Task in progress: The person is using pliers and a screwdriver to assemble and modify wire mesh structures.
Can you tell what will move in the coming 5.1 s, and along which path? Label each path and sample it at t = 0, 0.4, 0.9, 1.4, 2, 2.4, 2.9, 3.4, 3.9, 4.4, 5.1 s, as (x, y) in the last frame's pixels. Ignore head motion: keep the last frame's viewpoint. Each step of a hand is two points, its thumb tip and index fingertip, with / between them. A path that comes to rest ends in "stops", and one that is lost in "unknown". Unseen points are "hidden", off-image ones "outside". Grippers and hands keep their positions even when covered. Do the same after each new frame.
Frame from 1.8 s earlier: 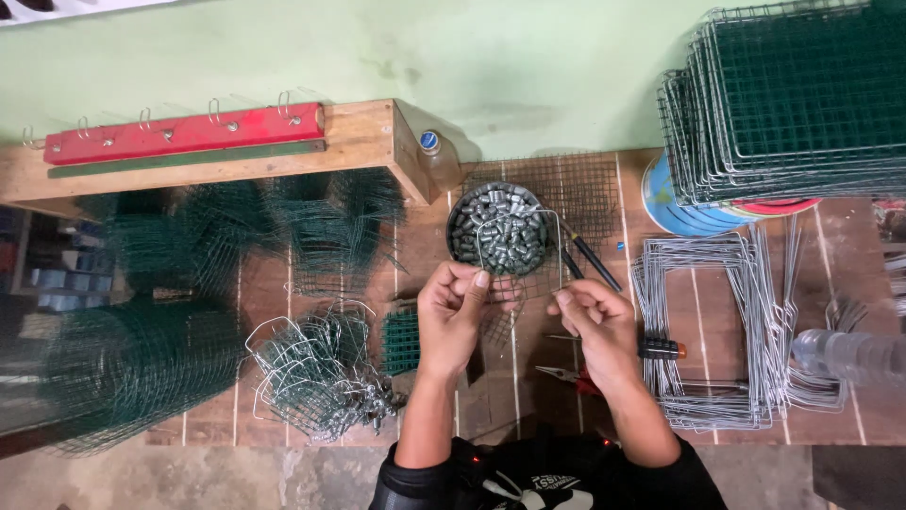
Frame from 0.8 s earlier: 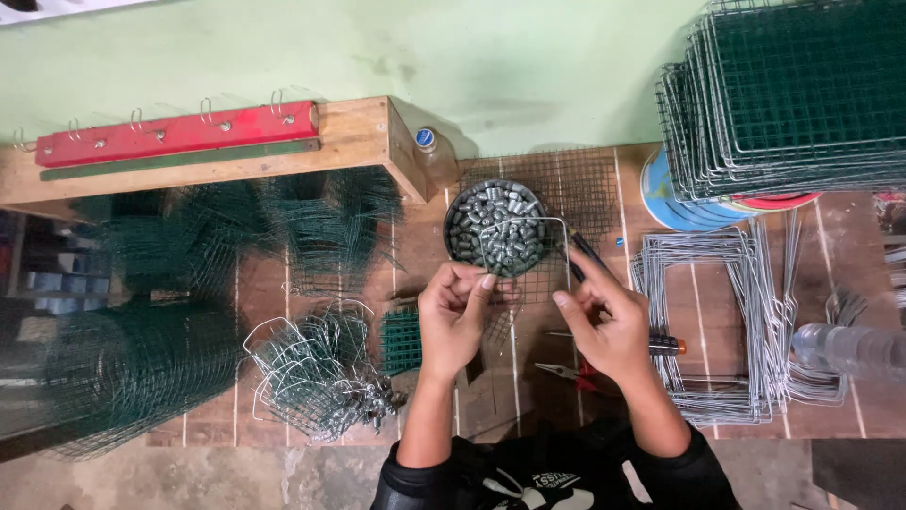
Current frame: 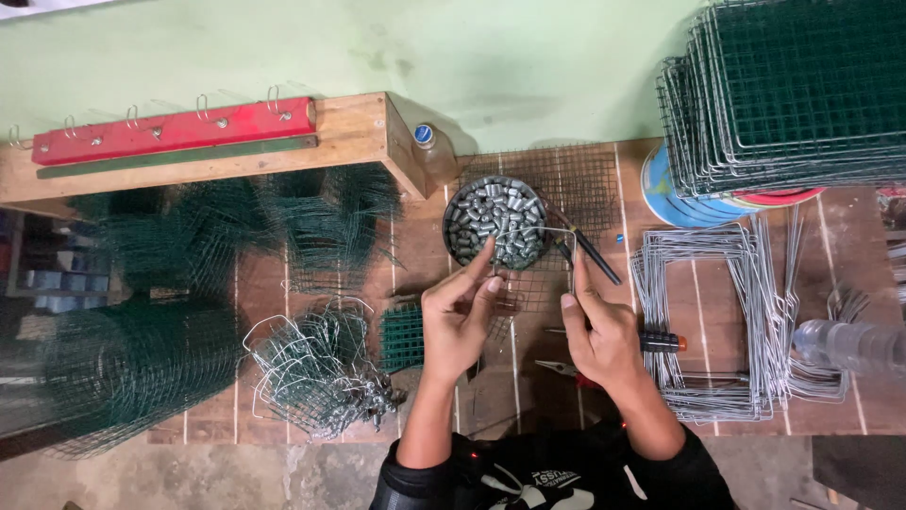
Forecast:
bent wire frame with small mesh panel: (534, 276) (531, 278) (533, 277) (536, 276) (536, 271) (526, 267) (519, 263) stops
left hand: (496, 282)/(491, 242) (495, 283)/(489, 243) (497, 286)/(493, 247) (498, 284)/(492, 241) (495, 291)/(473, 236) (492, 292)/(465, 234) (490, 289)/(461, 234) (488, 285)/(457, 234) (486, 283)/(460, 236) (487, 281)/(453, 234) (489, 289)/(463, 238)
right hand: (569, 298)/(580, 252) (568, 295)/(575, 252) (568, 297)/(577, 255) (573, 300)/(586, 255) (575, 293)/(591, 273) (583, 292)/(593, 265) (575, 299)/(608, 283) (577, 295)/(606, 285) (577, 288)/(601, 282) (564, 295)/(578, 289) (566, 297)/(564, 284)

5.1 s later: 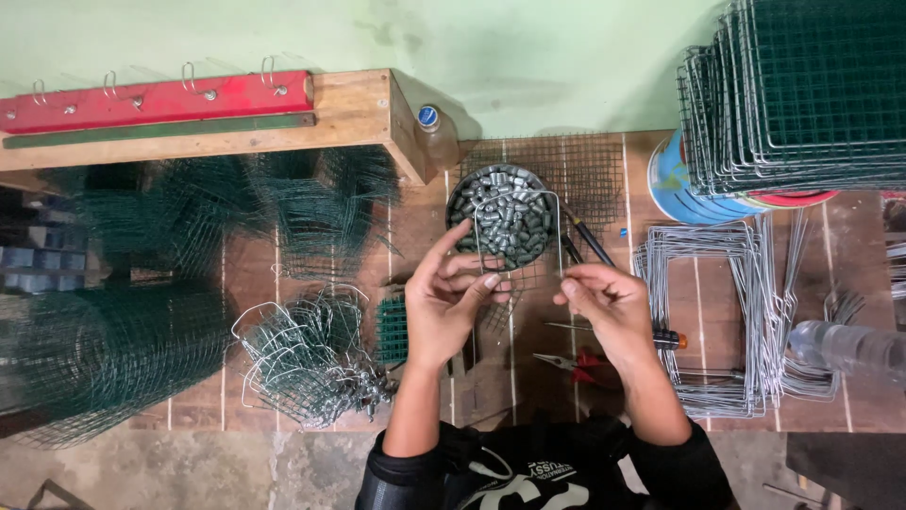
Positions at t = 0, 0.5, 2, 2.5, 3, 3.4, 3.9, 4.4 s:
bent wire frame with small mesh panel: (520, 249) (521, 251) (545, 242) (544, 242) (539, 241) (534, 233) (537, 243) (536, 245)
left hand: (492, 276)/(466, 223) (492, 278)/(468, 223) (488, 274)/(496, 258) (488, 273)/(494, 265) (489, 275)/(488, 266) (471, 280)/(477, 266) (484, 284)/(484, 282) (485, 283)/(487, 276)

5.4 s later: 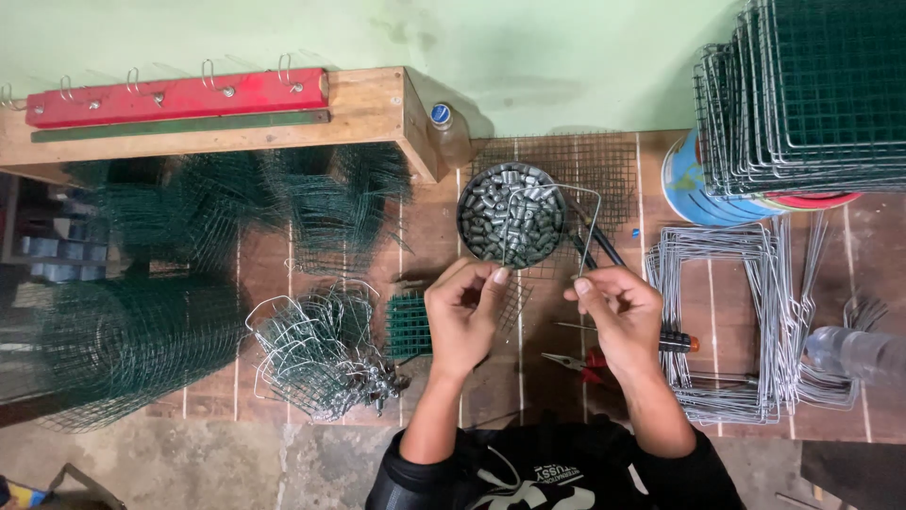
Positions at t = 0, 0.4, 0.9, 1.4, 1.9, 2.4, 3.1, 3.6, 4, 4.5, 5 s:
bent wire frame with small mesh panel: (546, 242) (551, 248) (542, 244) (546, 248) (546, 249) (548, 250) (548, 249) (552, 258) (544, 268) (541, 276) (541, 280)
left hand: (502, 271)/(502, 273) (512, 279)/(510, 283) (500, 273)/(499, 279) (505, 277)/(503, 285) (500, 276)/(506, 286) (511, 283)/(512, 292) (510, 283)/(509, 292) (507, 290)/(506, 299) (517, 297)/(510, 294) stops
right hand: (580, 284)/(581, 280) (581, 278)/(588, 276) (595, 279)/(584, 278) (594, 278)/(574, 280) (581, 299)/(581, 287) (578, 287)/(584, 289) (587, 282)/(582, 287) (590, 281)/(584, 286) (584, 274)/(597, 253) stops

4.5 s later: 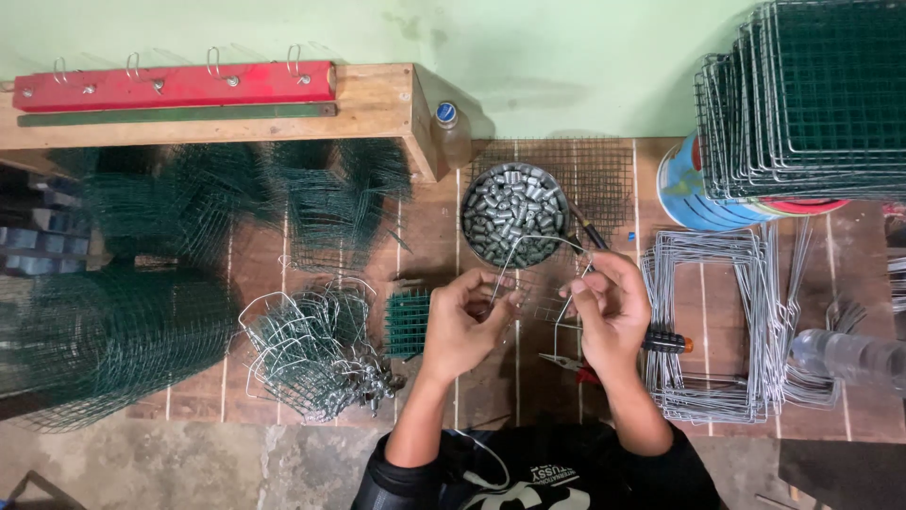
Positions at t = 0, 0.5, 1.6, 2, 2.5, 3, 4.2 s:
bent wire frame with small mesh panel: (541, 278) (540, 282) (528, 305) (537, 322) (539, 351) (501, 371) (460, 340)
left hand: (516, 297)/(511, 289) (513, 300)/(509, 289) (468, 338)/(485, 308) (481, 350)/(490, 323) (482, 352)/(493, 317) (445, 371)/(449, 334) (411, 323)/(410, 314)
right hand: (576, 285)/(596, 258) (576, 285)/(593, 263) (576, 311)/(594, 277) (587, 340)/(610, 297) (587, 364)/(611, 327) (549, 378)/(570, 340) (509, 344)/(522, 307)

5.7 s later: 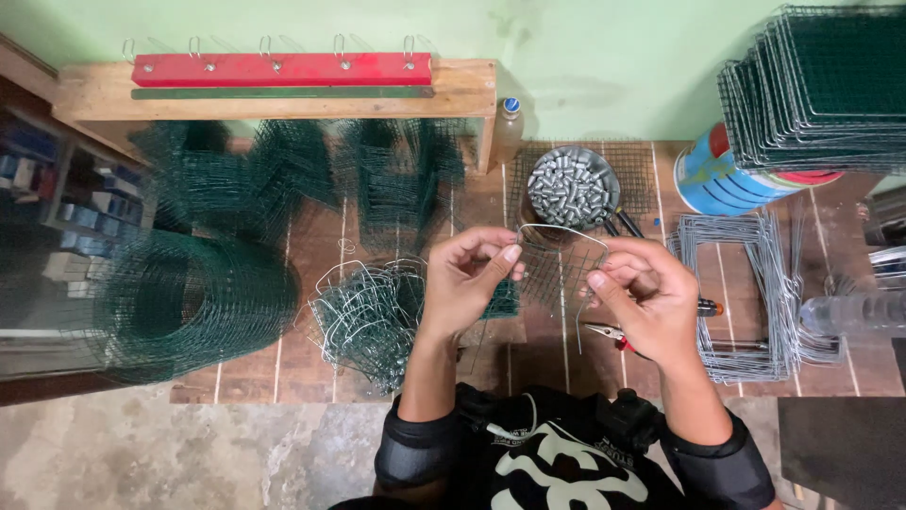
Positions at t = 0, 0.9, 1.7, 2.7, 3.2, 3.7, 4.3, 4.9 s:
bent wire frame with small mesh panel: (556, 271) (558, 266) (556, 282) (562, 295) (557, 309) (565, 290) (545, 272) (540, 268)
left hand: (515, 252)/(518, 241) (504, 240)/(512, 231) (511, 266)/(515, 255) (513, 292)/(518, 280) (512, 316)/(520, 311) (520, 291)/(522, 287) (511, 241)/(508, 237) (505, 234)/(489, 218)
right hand: (595, 279)/(608, 245) (598, 271)/(614, 247) (596, 283)/(608, 258) (600, 289)/(602, 255) (598, 294)/(599, 265) (603, 281)/(609, 249) (585, 277)/(600, 253) (572, 282)/(589, 256)

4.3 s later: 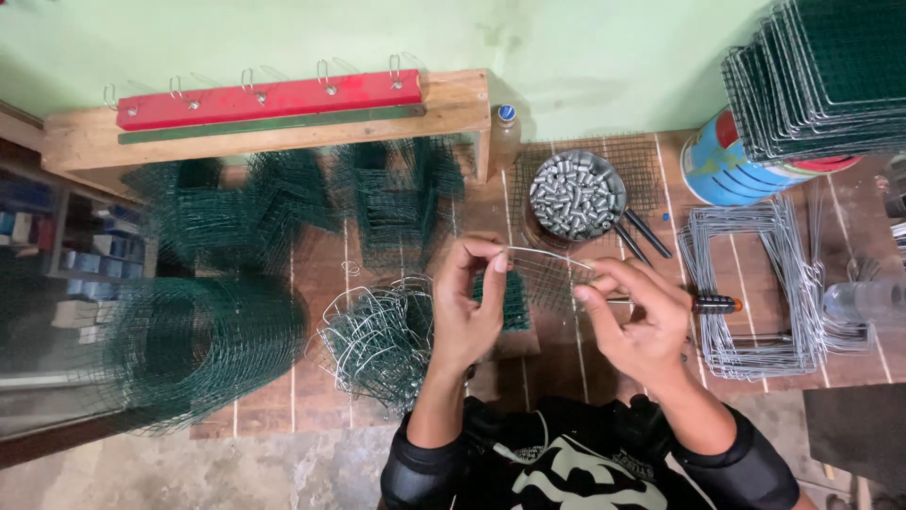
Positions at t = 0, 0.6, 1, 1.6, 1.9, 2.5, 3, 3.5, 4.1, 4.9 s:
bent wire frame with small mesh panel: (542, 286) (537, 283) (557, 275) (565, 275) (569, 270) (580, 271) (593, 270) (593, 272) (631, 255) (704, 242)
left hand: (505, 258)/(502, 254) (499, 251)/(482, 236) (504, 248)/(492, 223) (549, 275)/(554, 239) (552, 275)/(558, 240) (560, 271)/(570, 238) (580, 271)/(588, 233) (581, 274)/(591, 250) (575, 280)/(581, 241) (618, 347)/(628, 326)
right hand: (583, 287)/(597, 262) (571, 294)/(585, 267) (595, 283)/(609, 256) (608, 276)/(617, 263) (613, 268)/(621, 253) (625, 264)/(627, 252) (645, 252)/(648, 236) (640, 259)/(643, 238) (683, 249)/(697, 235) (779, 252)/(795, 250)

